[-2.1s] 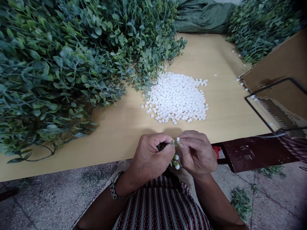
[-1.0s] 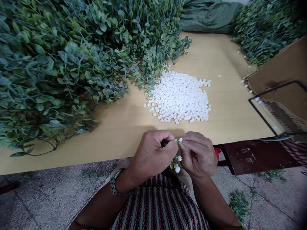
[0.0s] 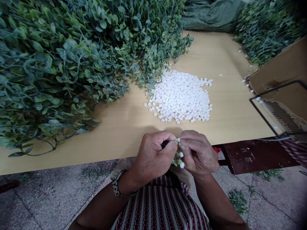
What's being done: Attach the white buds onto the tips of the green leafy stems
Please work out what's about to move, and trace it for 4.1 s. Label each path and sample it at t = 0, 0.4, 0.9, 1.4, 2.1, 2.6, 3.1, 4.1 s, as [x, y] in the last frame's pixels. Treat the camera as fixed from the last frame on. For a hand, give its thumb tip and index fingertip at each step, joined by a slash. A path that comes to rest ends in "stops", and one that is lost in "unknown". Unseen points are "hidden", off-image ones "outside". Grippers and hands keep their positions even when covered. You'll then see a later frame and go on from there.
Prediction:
green leafy sprig: hidden hidden hidden hidden [105, 143] [150, 146] [154, 145] [150, 128]
left hand: [173, 143]/[175, 154] [175, 142]/[178, 149] [178, 170]/[181, 173] [171, 183]/[160, 184] [48, 156]/[46, 143] [133, 139]/[134, 125] [165, 152]/[154, 138] [164, 126]/[160, 127]
right hand: [180, 143]/[178, 145] [185, 144]/[182, 143] [194, 142]/[194, 139] [121, 132]/[114, 132] [122, 149]/[116, 152] [164, 159]/[157, 162] [169, 167]/[163, 166] [184, 123]/[179, 124]

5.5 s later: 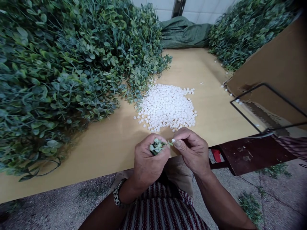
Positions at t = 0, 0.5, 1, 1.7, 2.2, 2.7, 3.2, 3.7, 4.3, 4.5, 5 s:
green leafy sprig: [158, 146] [158, 147] [157, 150] [159, 149] [154, 148] [160, 153] [159, 152] [159, 150] [160, 152] [158, 146] [159, 146]
small white bud: [173, 141] [172, 141] [170, 143] [170, 143] [167, 142] hidden hidden hidden hidden hidden hidden
left hand: [166, 145]/[166, 149] [165, 147]/[167, 150] [165, 146]/[169, 151] [165, 144]/[169, 150] [164, 150]/[162, 149] [174, 155]/[166, 143] [170, 146]/[169, 151] [171, 149]/[170, 150] [168, 151]/[171, 154] [163, 143]/[166, 146] [164, 142]/[168, 145]
right hand: [173, 141]/[175, 145] [173, 142]/[174, 145] [172, 145]/[170, 145] [171, 146]/[168, 147] [179, 146]/[176, 145] [166, 151]/[163, 151] [181, 142]/[177, 142] [174, 148]/[173, 148] [179, 147]/[177, 149] [180, 134]/[177, 134] [180, 133]/[179, 136]

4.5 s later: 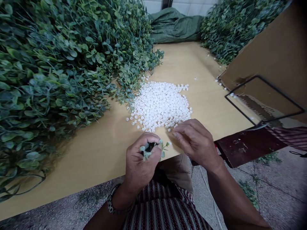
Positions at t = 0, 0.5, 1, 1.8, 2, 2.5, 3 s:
green leafy sprig: [153, 149] [154, 149] [158, 153] stops
small white bud: hidden [175, 132] [172, 142] [170, 144] stops
left hand: [159, 146]/[162, 149] [160, 145]/[163, 148] [166, 150]/[166, 153] [164, 149]/[166, 156] stops
right hand: [176, 135]/[173, 135] [175, 133]/[175, 137] [172, 142]/[174, 146] [172, 144]/[173, 147] [173, 145]/[172, 148] stops

